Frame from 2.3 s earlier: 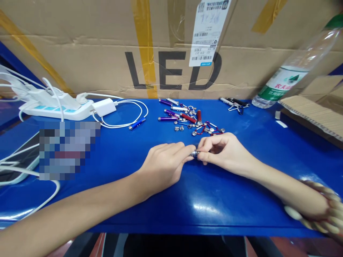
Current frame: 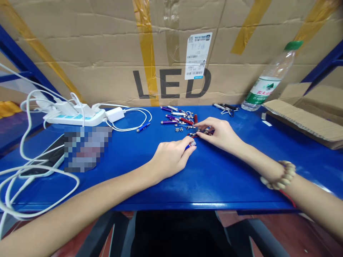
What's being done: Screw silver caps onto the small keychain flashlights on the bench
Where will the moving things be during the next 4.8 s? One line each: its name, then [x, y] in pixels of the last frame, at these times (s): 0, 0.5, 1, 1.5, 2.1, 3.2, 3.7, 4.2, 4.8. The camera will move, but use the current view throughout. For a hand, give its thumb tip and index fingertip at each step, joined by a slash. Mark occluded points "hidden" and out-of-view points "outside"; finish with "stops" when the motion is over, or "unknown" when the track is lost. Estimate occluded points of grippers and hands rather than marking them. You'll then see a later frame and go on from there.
small silver cap: hidden hidden [191, 133] [194, 137] [194, 138] [193, 141] [195, 144] [193, 146] [192, 144]
left hand: [193, 147]/[192, 143] [192, 147]/[192, 145] [191, 145]/[189, 141] [190, 142]/[192, 140] [190, 142]/[194, 138] [187, 145]/[188, 144] [190, 148]/[191, 147] [188, 147]/[189, 150] [188, 145]/[187, 149]
right hand: [198, 132]/[194, 127] [195, 132]/[189, 130] [193, 134]/[188, 130] [195, 138]/[193, 136] [193, 141]/[194, 137] [195, 143]/[194, 143] [197, 143]/[197, 149] [191, 148]/[195, 149] [190, 147]/[194, 148]

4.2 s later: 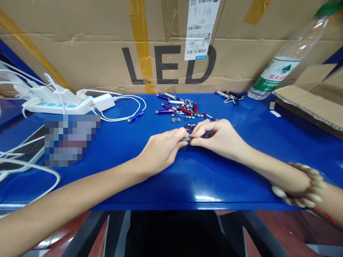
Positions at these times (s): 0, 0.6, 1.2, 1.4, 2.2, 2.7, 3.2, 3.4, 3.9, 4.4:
small silver cap: [189, 139] [188, 137] [190, 133] [190, 135] [191, 140] [191, 140] [191, 146] [191, 143] [190, 139] [190, 131]
left hand: [184, 140]/[184, 143] [184, 138]/[182, 143] [186, 137]/[190, 130] [186, 137]/[194, 131] [184, 145]/[194, 143] [183, 142]/[188, 145] [184, 146]/[190, 150] [183, 144]/[189, 145] [182, 140]/[187, 140] [184, 137]/[187, 135]
right hand: [187, 142]/[192, 143] [186, 141]/[191, 141] [189, 133]/[190, 135] [188, 133]/[192, 139] [195, 140]/[194, 144] [196, 139]/[194, 145] [195, 143]/[193, 150] [192, 142]/[194, 148] [186, 141]/[196, 145] [190, 128]/[195, 135]

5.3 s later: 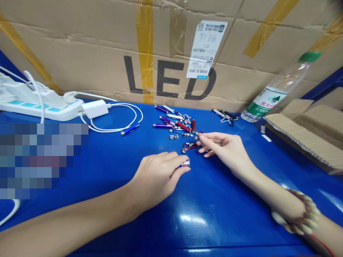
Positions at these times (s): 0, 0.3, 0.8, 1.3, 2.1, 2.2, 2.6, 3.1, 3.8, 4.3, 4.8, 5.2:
small silver cap: hidden hidden hidden hidden [196, 140] [196, 140] [189, 148] [190, 157] [191, 158] [193, 161] [193, 168] [191, 164]
left hand: [188, 166]/[189, 162] [188, 167]/[189, 162] [189, 168]/[190, 165] [189, 169]/[189, 165] [190, 169]/[190, 166] [190, 170]/[190, 167] [188, 167]/[189, 164] [186, 162]/[186, 158] [184, 159]/[191, 157] [183, 162]/[190, 166] [185, 167]/[191, 167] [185, 165]/[191, 164]
right hand: [200, 137]/[197, 137] [200, 137]/[198, 137] [198, 139]/[196, 139] [194, 151]/[185, 144] [199, 144]/[191, 135] [198, 144]/[190, 136] [192, 151]/[189, 148] [192, 157]/[190, 155] [192, 161]/[191, 160] [197, 161]/[195, 169] [195, 168]/[198, 175] [189, 167]/[200, 173]

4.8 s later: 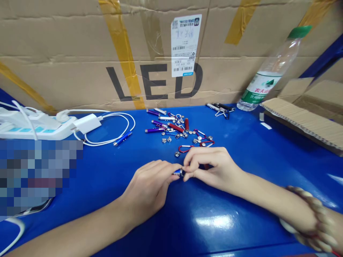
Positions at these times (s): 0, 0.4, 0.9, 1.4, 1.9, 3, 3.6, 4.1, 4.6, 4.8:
blue keychain flashlight: [177, 173] [176, 169] [175, 168] [174, 167] [177, 175] [173, 168] [173, 167] [171, 159] stops
small silver cap: [183, 173] [181, 169] [180, 167] [180, 166] [183, 175] hidden hidden [180, 158] [182, 156] [180, 159]
left hand: [175, 173]/[183, 171] [175, 171]/[182, 168] [177, 171]/[185, 164] [174, 169]/[183, 163] [176, 176]/[180, 177] [179, 169]/[181, 154] [178, 169]/[180, 162] [173, 162]/[179, 156] stops
right hand: [185, 172]/[189, 179] [179, 172]/[191, 177] [176, 170]/[190, 173] [184, 168]/[181, 168] [187, 172]/[188, 182] [192, 142]/[198, 145] [184, 161]/[176, 157] [186, 161]/[187, 160] [187, 158]/[187, 157] [185, 161]/[182, 157]

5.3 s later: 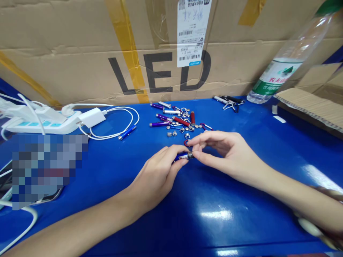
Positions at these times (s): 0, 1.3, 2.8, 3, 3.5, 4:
blue keychain flashlight: [182, 157] [182, 166] [181, 158] [178, 159] [182, 161] [185, 168]
small silver cap: [190, 155] [191, 166] [187, 156] [185, 156] [190, 161] [191, 168]
left hand: [183, 160]/[190, 153] [185, 167]/[190, 167] [181, 160]/[189, 154] [181, 160]/[189, 154] [184, 166]/[191, 166] [184, 170]/[189, 177]
right hand: [192, 153]/[188, 147] [197, 163]/[196, 171] [185, 160]/[192, 159] [190, 160]/[187, 153] [194, 161]/[195, 169] [192, 167]/[196, 177]

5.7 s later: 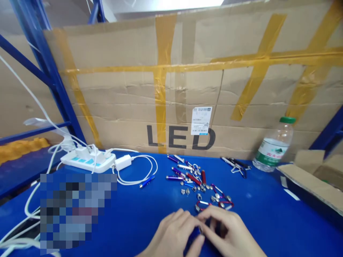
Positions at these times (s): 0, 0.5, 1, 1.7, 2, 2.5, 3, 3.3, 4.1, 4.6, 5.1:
blue keychain flashlight: [194, 234] [194, 236] [193, 238] [179, 205] [180, 212] [181, 215] [183, 218] [183, 217] [183, 219] [184, 220] [185, 216]

